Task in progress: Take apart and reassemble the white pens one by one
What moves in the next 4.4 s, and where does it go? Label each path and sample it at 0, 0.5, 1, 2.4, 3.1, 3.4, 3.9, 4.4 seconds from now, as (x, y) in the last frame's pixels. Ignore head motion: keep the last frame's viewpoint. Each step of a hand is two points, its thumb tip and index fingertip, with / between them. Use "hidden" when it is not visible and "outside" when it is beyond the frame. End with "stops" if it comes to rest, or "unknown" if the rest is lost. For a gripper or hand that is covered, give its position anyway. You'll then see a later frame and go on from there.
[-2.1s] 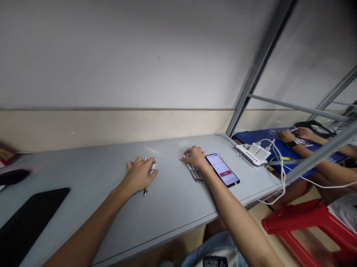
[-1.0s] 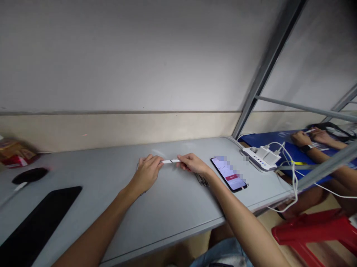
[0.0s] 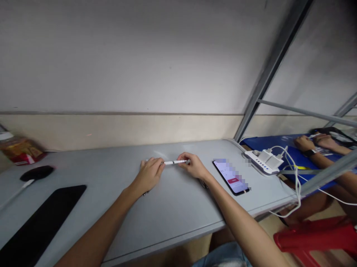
white pen with grey grip: (174, 162) (175, 163) (177, 160) (176, 161) (175, 162) (175, 161) (175, 160) (195, 160)
left hand: (165, 165)/(164, 169) (166, 166)/(166, 168) (163, 165)/(168, 163) (162, 162)/(162, 167) (163, 162)/(164, 166) (164, 164)/(164, 162) (162, 163)/(164, 168) (152, 163)/(156, 161)
right hand: (179, 163)/(178, 162) (179, 164)/(176, 162) (186, 161)/(182, 160) (179, 160)/(178, 162) (179, 161)/(177, 162) (179, 161)/(177, 161) (180, 159)/(178, 162) (194, 145)/(193, 143)

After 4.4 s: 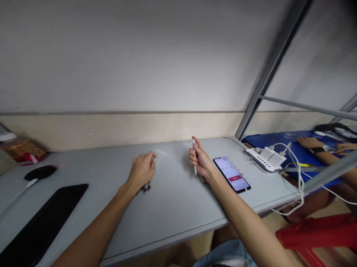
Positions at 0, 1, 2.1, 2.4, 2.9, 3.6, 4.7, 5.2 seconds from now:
white pen with grey grip: (195, 159) (195, 158) (193, 170) (193, 171) (193, 171) hidden hidden hidden
white pen with grey grip: hidden (156, 175) (156, 173) (156, 173) (158, 170) (175, 161) stops
left hand: (152, 163)/(156, 160) (159, 166)/(159, 166) (161, 167)/(159, 168) (161, 168)/(159, 168) (159, 171)/(161, 169) (168, 165)/(169, 164) (165, 164)/(164, 168) (165, 165)/(166, 167)
right hand: (194, 144)/(192, 142) (193, 144)/(191, 144) (188, 161)/(188, 159) (188, 162)/(188, 158) (195, 150)/(194, 149) (181, 156)/(182, 164) (179, 159)/(179, 160) (180, 164)/(179, 158)

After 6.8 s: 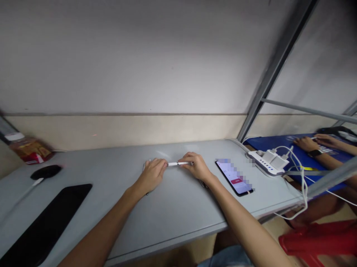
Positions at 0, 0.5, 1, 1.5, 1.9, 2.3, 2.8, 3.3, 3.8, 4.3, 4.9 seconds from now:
white pen with grey grip: (177, 164) (178, 163) (178, 161) (178, 162) (176, 163) (177, 165) (199, 159) (198, 158) (198, 160) (193, 162) (192, 172)
left hand: (167, 166)/(168, 170) (168, 165)/(169, 165) (168, 164)/(166, 159) (167, 165)/(168, 169) (165, 164)/(167, 167) (162, 164)/(165, 169) (155, 162)/(160, 158) (152, 163)/(153, 161) (158, 166)/(156, 164) (161, 167)/(158, 165) (161, 167)/(159, 166)
right hand: (181, 165)/(177, 162) (181, 163)/(179, 166) (182, 162)/(179, 160) (180, 163)/(178, 162) (179, 164)/(177, 162) (180, 163)/(179, 171) (198, 145)/(195, 142) (197, 145)/(196, 140) (196, 146)/(194, 142) (191, 149)/(189, 148) (185, 162)/(185, 161)

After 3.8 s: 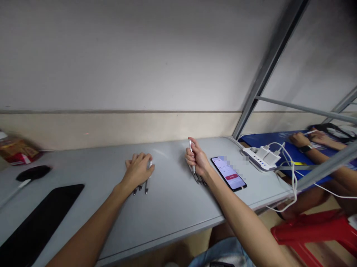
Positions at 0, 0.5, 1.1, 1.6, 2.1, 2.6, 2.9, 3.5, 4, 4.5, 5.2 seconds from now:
white pen with grey grip: (192, 158) (188, 160) (188, 170) (189, 170) (189, 170) hidden hidden hidden hidden hidden hidden
white pen with grey grip: (148, 177) (151, 176) (150, 177) (150, 177) (161, 167) (171, 159) (171, 160) (170, 160) (171, 160) (172, 161) (174, 155)
left hand: (153, 164)/(152, 162) (156, 165)/(154, 164) (156, 166)/(154, 164) (155, 166)/(153, 165) (161, 167)/(163, 166) (163, 163)/(165, 163) (162, 162)/(163, 166) (160, 161)/(160, 166) (162, 163)/(163, 164) (162, 163)/(161, 169) (158, 162)/(162, 161)
right hand: (191, 144)/(190, 140) (186, 147)/(185, 146) (181, 160)/(181, 158) (184, 159)/(183, 156) (181, 156)/(178, 151) unknown

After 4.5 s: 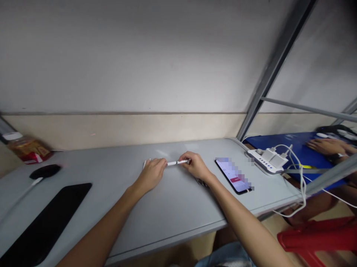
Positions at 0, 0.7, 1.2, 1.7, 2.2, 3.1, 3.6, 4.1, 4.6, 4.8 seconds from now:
white pen with grey grip: (177, 162) (179, 156) (175, 161) (175, 161) (176, 160) (174, 161) (172, 162) (176, 157) (197, 157) (197, 157)
left hand: (167, 164)/(165, 170) (163, 163)/(167, 162) (166, 164)/(167, 167) (166, 164)/(167, 166) (166, 164)/(168, 166) (167, 164)/(168, 167) (165, 164)/(165, 169) (167, 164)/(169, 166) (149, 158)/(152, 154) (147, 159)/(149, 156)
right hand: (184, 164)/(179, 163) (191, 156)/(185, 155) (182, 161)/(176, 158) (180, 164)/(179, 161) (183, 161)/(182, 163) (182, 162)/(180, 160) (179, 166)/(177, 159) (183, 155)/(182, 159) (196, 146)/(195, 139) (196, 145)/(195, 138)

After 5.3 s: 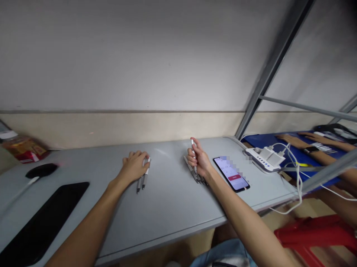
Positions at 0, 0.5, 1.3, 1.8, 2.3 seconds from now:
white pen with grey grip: (194, 157) (182, 162) (187, 168) stops
left hand: (148, 162)/(148, 161) (150, 162)/(151, 162) (154, 163)/(153, 163) (153, 165)/(152, 164) (153, 167)/(155, 164)
right hand: (192, 144)/(191, 139) (178, 158)/(175, 155) (181, 167)/(183, 160) (189, 153)/(188, 150) (183, 166)/(183, 159)

